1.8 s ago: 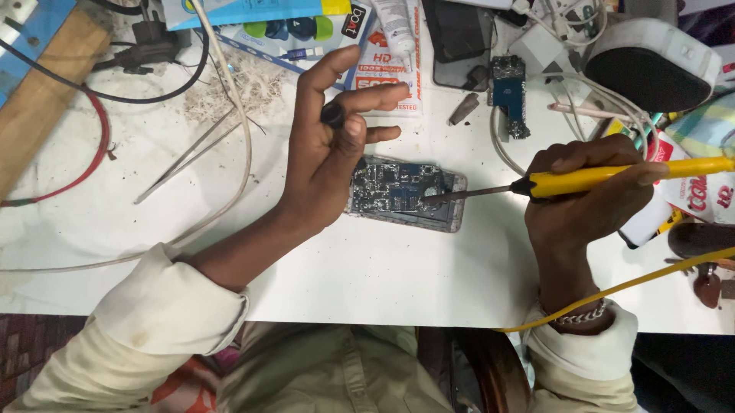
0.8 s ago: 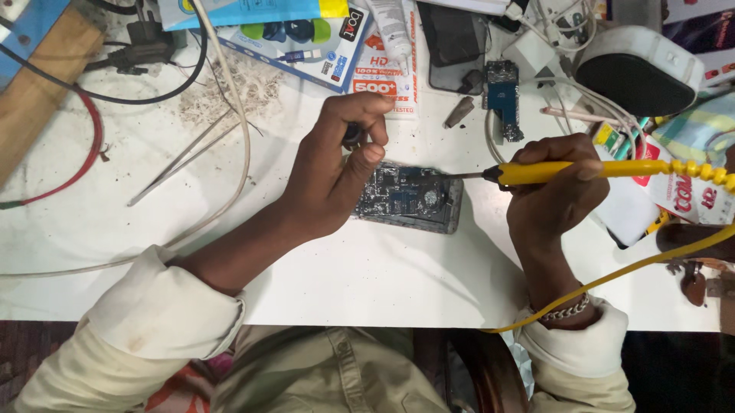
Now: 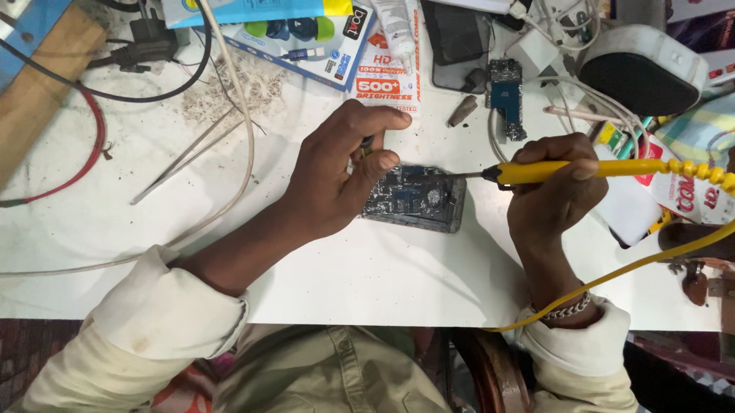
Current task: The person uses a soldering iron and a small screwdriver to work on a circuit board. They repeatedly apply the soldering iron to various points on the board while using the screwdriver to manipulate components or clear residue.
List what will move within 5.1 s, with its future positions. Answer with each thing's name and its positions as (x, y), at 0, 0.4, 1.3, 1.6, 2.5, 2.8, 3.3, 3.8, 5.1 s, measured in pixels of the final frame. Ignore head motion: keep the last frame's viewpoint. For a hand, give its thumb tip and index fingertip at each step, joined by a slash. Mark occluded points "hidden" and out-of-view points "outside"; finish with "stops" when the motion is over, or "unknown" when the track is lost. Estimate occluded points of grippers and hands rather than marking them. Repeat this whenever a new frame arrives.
yellow soldering iron: (554, 171) (554, 172) (546, 171) (545, 174) (555, 186) (545, 179) (553, 178) (602, 114) (532, 130)
small green and black screwdriver: (365, 147) (371, 157) (375, 170) (377, 169) (360, 149) (359, 146) (369, 144) (337, 109) (367, 137)
blue phone circuit board: (404, 192) (407, 190) (403, 192) (402, 195) (399, 210) stops
left hand: (398, 155)/(402, 121) (382, 170)/(406, 125) (385, 183)/(412, 129) (395, 175)/(400, 123) (373, 152)/(382, 106) (378, 147)/(376, 107) (398, 162)/(365, 91) (359, 110)/(278, 35) (382, 139)/(382, 131)
right hand: (586, 178)/(535, 162) (589, 178)/(541, 161) (574, 180)/(531, 160) (590, 181)/(534, 163) (590, 190)/(547, 171) (577, 191)/(535, 165) (601, 183)/(548, 164) (635, 136)/(606, 123) (547, 123)/(561, 116)

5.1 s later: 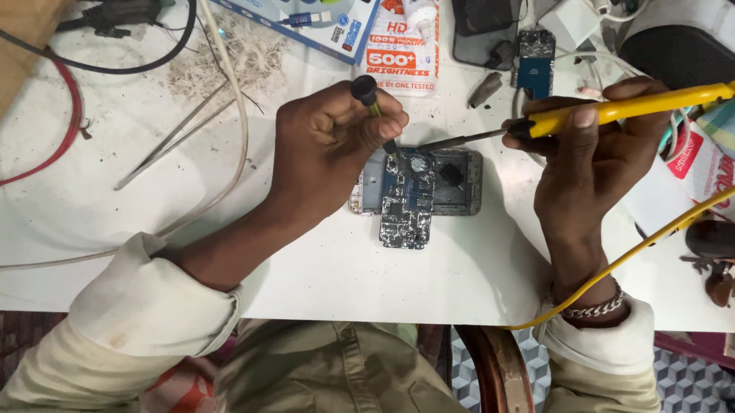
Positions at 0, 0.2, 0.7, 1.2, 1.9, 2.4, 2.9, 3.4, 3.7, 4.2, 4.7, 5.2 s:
yellow soldering iron: (567, 118) (564, 123) (564, 121) (570, 125) (572, 132) (571, 132) (571, 131) (570, 128) (570, 129) (568, 126) (574, 130) (572, 132)
small green and black screwdriver: (380, 120) (381, 120) (384, 119) (388, 122) (392, 120) (390, 117) (392, 118) (388, 119) (392, 119) stops
left hand: (397, 124)/(397, 115) (398, 122)/(398, 112) (405, 127)/(403, 120) (409, 132)/(404, 122) (409, 130)/(407, 115) (405, 124)/(403, 111) (408, 123)/(403, 106) (404, 122)/(402, 106) (406, 122)/(404, 101) (412, 119)/(402, 103) (414, 125)/(407, 108) (413, 122)/(408, 114)
right hand: (586, 111)/(603, 103) (584, 114)/(601, 106) (581, 110)/(599, 103) (579, 111)/(602, 109) (574, 123)/(600, 113) (571, 126)/(598, 110) (575, 120)/(600, 113) (574, 115)/(600, 106) (574, 115)/(601, 105) (573, 114)/(600, 103) (578, 118)/(603, 108) (579, 122)/(605, 113)

